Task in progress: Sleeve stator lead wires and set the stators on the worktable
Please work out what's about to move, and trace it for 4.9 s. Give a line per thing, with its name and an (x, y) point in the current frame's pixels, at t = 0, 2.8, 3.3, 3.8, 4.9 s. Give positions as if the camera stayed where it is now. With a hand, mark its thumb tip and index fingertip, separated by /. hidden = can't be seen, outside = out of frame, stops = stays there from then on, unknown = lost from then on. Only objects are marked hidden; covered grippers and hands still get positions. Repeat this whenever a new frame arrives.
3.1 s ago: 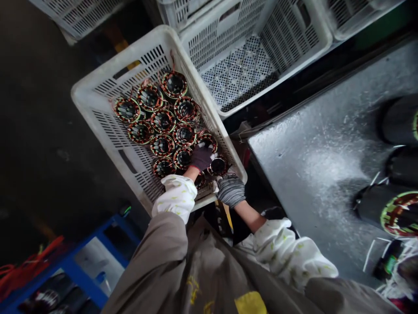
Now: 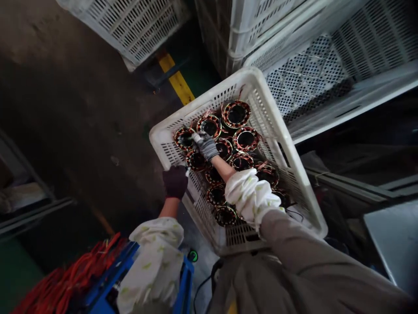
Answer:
green and black marker: (195, 138) (244, 117) (243, 116) (257, 141) (228, 151)
left hand: (183, 172)/(182, 172) (173, 169)/(170, 173) (172, 168)/(169, 171) (172, 167)/(168, 166) (177, 170)/(173, 174)
right hand: (188, 130)/(195, 138) (230, 115)/(230, 116) (228, 115)/(228, 115) (243, 139)/(239, 141) (217, 153)/(218, 152)

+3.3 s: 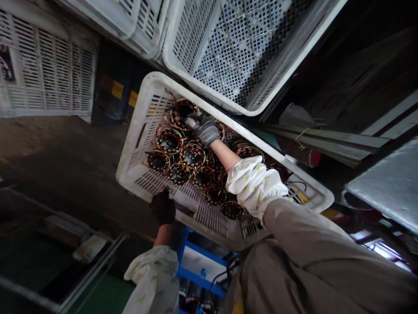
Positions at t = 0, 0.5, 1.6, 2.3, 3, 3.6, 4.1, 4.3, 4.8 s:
green and black marker: (193, 117) (219, 133) (203, 153) (189, 167) (204, 170) (216, 172) (215, 174) (215, 173) (232, 160)
left hand: (166, 193)/(167, 194) (165, 192)/(164, 190) (171, 191)/(171, 195) (176, 194)/(176, 193) (178, 193)/(177, 191) (178, 191)/(176, 192) (177, 191)/(175, 191) (177, 191)/(175, 192) (175, 192)/(174, 195)
right hand: (184, 120)/(185, 119) (211, 135)/(210, 136) (196, 159)/(198, 156) (182, 171)/(188, 169) unknown

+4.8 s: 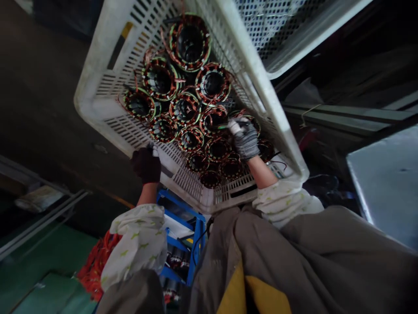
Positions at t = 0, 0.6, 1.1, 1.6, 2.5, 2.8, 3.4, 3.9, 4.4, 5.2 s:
green and black marker: (225, 126) (224, 125) (225, 126) (230, 146) (208, 158) (208, 157) (223, 172) (223, 175) (228, 171) (237, 164)
left hand: (152, 150)/(150, 153) (150, 148)/(146, 147) (151, 147)/(147, 146) (165, 155)/(161, 157) (169, 156)/(165, 155) (169, 154)/(164, 156) (170, 152)/(166, 153) (171, 150)/(167, 151) (171, 151)/(166, 151) (167, 154)/(161, 154)
right hand: (225, 121)/(224, 125) (215, 127)/(216, 126) (225, 124)/(226, 126) (223, 150)/(224, 147) (203, 162)/(204, 160) (204, 162)/(204, 159) (215, 171)/(219, 172) (219, 178)/(220, 176) unknown

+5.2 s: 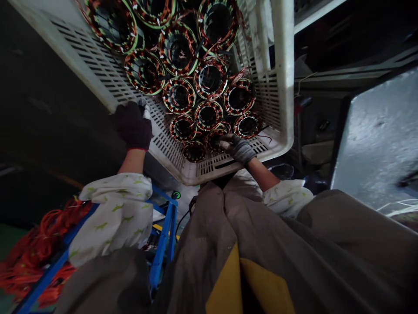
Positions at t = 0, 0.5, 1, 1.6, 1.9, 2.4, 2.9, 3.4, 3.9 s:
green and black marker: (222, 140) (253, 128) (251, 127) (242, 100) (247, 98) (244, 98) (304, 180) (403, 261) (362, 190)
left hand: (144, 111)/(136, 112) (140, 111)/(130, 115) (139, 111)/(131, 117) (137, 110)/(131, 114) (135, 110)/(130, 111) (132, 111)/(127, 109) (233, 168)/(222, 155) (387, 271)/(328, 233) outside
right hand: (222, 140)/(223, 139) (250, 128)/(249, 127) (247, 128)/(248, 129) (240, 95)/(235, 97) (244, 92)/(236, 97) (242, 96)/(244, 98) (331, 174)/(312, 170) outside/(393, 259) (360, 197)/(358, 181)

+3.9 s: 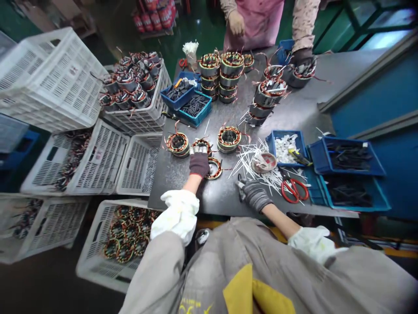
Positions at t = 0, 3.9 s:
left hand: (209, 165)/(207, 152) (188, 153)/(185, 146)
right hand: (242, 190)/(235, 184) (221, 150)/(226, 145)

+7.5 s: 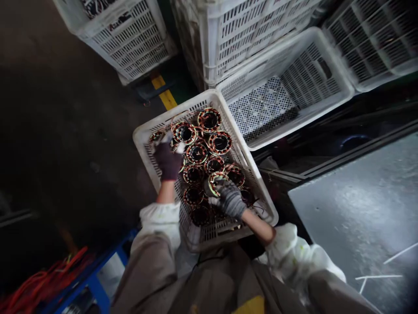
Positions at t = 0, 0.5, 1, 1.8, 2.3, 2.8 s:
copper-wound stator: (217, 185) (194, 156) (210, 160) hidden hidden hidden
left hand: (181, 147)/(172, 138) (170, 189)/(170, 181) (255, 182)/(252, 168) outside outside outside
right hand: (207, 197)/(212, 190) (188, 170)/(187, 163) (275, 236)/(269, 222) (400, 244)/outside (368, 229)/(384, 222) (373, 227)/(390, 220)

